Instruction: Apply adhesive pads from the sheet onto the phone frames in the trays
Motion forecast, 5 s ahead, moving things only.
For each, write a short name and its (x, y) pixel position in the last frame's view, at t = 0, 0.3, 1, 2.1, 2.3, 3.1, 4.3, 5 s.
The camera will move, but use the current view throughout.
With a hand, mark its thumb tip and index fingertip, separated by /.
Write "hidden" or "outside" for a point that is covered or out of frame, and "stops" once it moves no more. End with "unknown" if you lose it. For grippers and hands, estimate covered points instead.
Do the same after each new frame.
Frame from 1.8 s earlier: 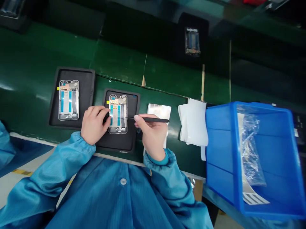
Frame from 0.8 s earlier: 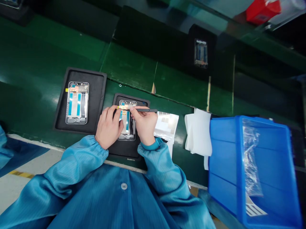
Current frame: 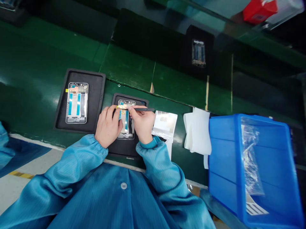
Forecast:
black tweezers: (140, 109) (140, 109) (193, 158) (181, 174) (181, 174) (193, 173) (150, 120) (146, 114)
small grey adhesive pad: hidden hidden hidden (164, 163) (164, 163) (165, 164) (129, 117) (125, 111)
left hand: (120, 120)/(120, 108) (120, 120)/(123, 108) (129, 131)/(130, 121) (155, 156)/(162, 153) (154, 156)/(162, 153) (163, 161)/(162, 160) (123, 136)/(126, 130) (122, 125)/(121, 112)
right hand: (129, 106)/(130, 108) (129, 106)/(129, 108) (173, 149)/(178, 148) (168, 168)/(171, 167) (168, 168)/(171, 167) (172, 166)/(180, 166) (136, 117)/(138, 117) (133, 112)/(134, 112)

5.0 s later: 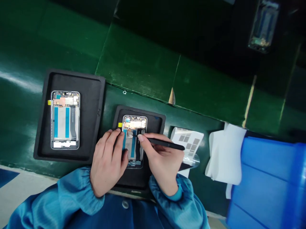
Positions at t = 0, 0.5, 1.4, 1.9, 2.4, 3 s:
black tweezers: (160, 142) (158, 141) (157, 142) (156, 141) (174, 169) (172, 197)
black tray with phone frame: (135, 145) (135, 145) (135, 145) (135, 145) (135, 145) (130, 149)
left hand: (125, 150)/(124, 133) (124, 150)/(124, 133) (124, 150)/(124, 134) (125, 150)/(129, 133) (125, 149)/(131, 134) (108, 156)/(107, 139)
right hand: (140, 136)/(143, 134) (139, 134)/(141, 133) (138, 135)/(140, 134) (138, 134)/(141, 133) (151, 157)/(154, 155) (152, 188)/(152, 183)

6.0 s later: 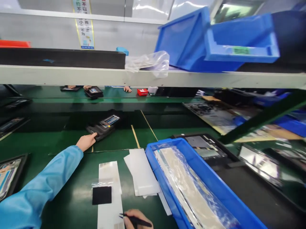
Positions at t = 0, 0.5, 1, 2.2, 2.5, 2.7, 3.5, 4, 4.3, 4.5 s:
black tweezers: hidden hidden (131, 217) (123, 194) (122, 193) (121, 193) (95, 188) (71, 191) (72, 189) (71, 188)
black tray with phone frame: (108, 122) (95, 126) hidden (57, 218) stops
clear sheet with black adhesive strips: (102, 195) (102, 195) (102, 195) (107, 191) (108, 192) (109, 192) (103, 195) stops
left hand: (97, 138)/(96, 135) (77, 132)/(77, 132) unknown

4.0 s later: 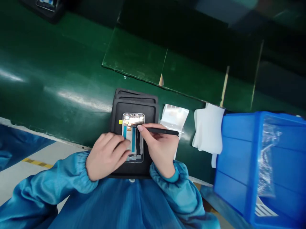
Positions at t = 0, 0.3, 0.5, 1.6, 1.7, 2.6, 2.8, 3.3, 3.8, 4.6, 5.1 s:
black tweezers: (156, 130) (155, 128) (154, 127) (163, 134) (180, 144) (182, 168) (182, 169) (182, 169) (210, 179) (167, 151) (161, 139)
small grey adhesive pad: hidden hidden hidden hidden hidden hidden hidden hidden (175, 164) (136, 149) (132, 134)
left hand: (129, 150)/(130, 143) (126, 138)/(127, 128) (125, 138)/(126, 128) (126, 138)/(131, 125) (125, 137)/(129, 124) (166, 146)/(163, 147) (166, 146)/(162, 148) (168, 146)/(163, 149) (177, 161)/(173, 156) (135, 146)/(132, 149) (122, 135)/(122, 132)
right hand: (140, 125)/(143, 125) (138, 122)/(141, 123) (138, 122)/(140, 123) (146, 127)/(149, 125) (158, 134)/(163, 132) (170, 163)/(172, 162) (168, 162)/(170, 161) (168, 162)/(171, 162) (184, 168)/(194, 169) (147, 149)/(151, 145) (142, 133)/(145, 133)

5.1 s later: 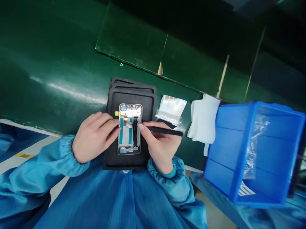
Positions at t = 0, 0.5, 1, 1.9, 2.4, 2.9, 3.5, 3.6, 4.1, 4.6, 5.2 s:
black tweezers: (159, 130) (154, 125) (153, 125) (168, 137) (188, 148) (207, 150) (216, 151) (217, 151) (215, 151) (216, 145) (157, 109)
black tray with phone frame: (130, 130) (130, 130) (130, 130) (130, 130) (120, 128) (55, 92) (44, 88) stops
clear sheet with black adhesive strips: (166, 123) (166, 123) (166, 123) (166, 123) (166, 123) (166, 123) (173, 127) (176, 128) (176, 129) (170, 135) hidden
left hand: (119, 127)/(119, 123) (117, 128)/(119, 122) (117, 127)/(119, 122) (119, 130)/(125, 125) (101, 117)/(97, 108) (70, 80)/(54, 63) (178, 125)/(175, 121) (182, 128)/(176, 123) (186, 130)/(175, 127) (171, 127)/(177, 117) (125, 122)/(126, 110)
right hand: (140, 124)/(143, 124) (135, 120)/(138, 120) (135, 121)/(137, 120) (150, 129)/(153, 128) (169, 139)/(176, 138) (190, 140)/(196, 141) (199, 141)/(203, 139) (198, 141)/(205, 140) (195, 140)/(202, 139) (198, 134)/(202, 134) (140, 108)/(142, 107)

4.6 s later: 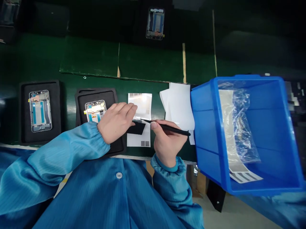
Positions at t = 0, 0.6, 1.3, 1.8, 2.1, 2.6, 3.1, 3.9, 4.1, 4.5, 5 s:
black tweezers: (167, 127) (110, 106) (108, 106) (108, 106) (108, 107) (163, 132) (164, 147) (165, 150) (164, 150) (164, 150) (168, 155)
left hand: (133, 121)/(135, 110) (91, 124)/(91, 113) (93, 123)/(90, 112) (93, 123)/(90, 112) (93, 123)/(93, 110) (85, 115)/(82, 99) (136, 143)/(142, 138) (134, 144)/(142, 139) (134, 144)/(142, 139) (135, 144)/(142, 139) (140, 147)/(140, 143)
right hand: (151, 121)/(156, 121) (96, 109)/(101, 108) (95, 107)/(99, 107) (96, 107)/(99, 107) (96, 108)/(99, 108) (144, 125)/(151, 124) (151, 143)/(153, 142) (152, 147)/(153, 144) (151, 147)/(153, 145) (151, 147)/(153, 144) (149, 150)/(154, 149)

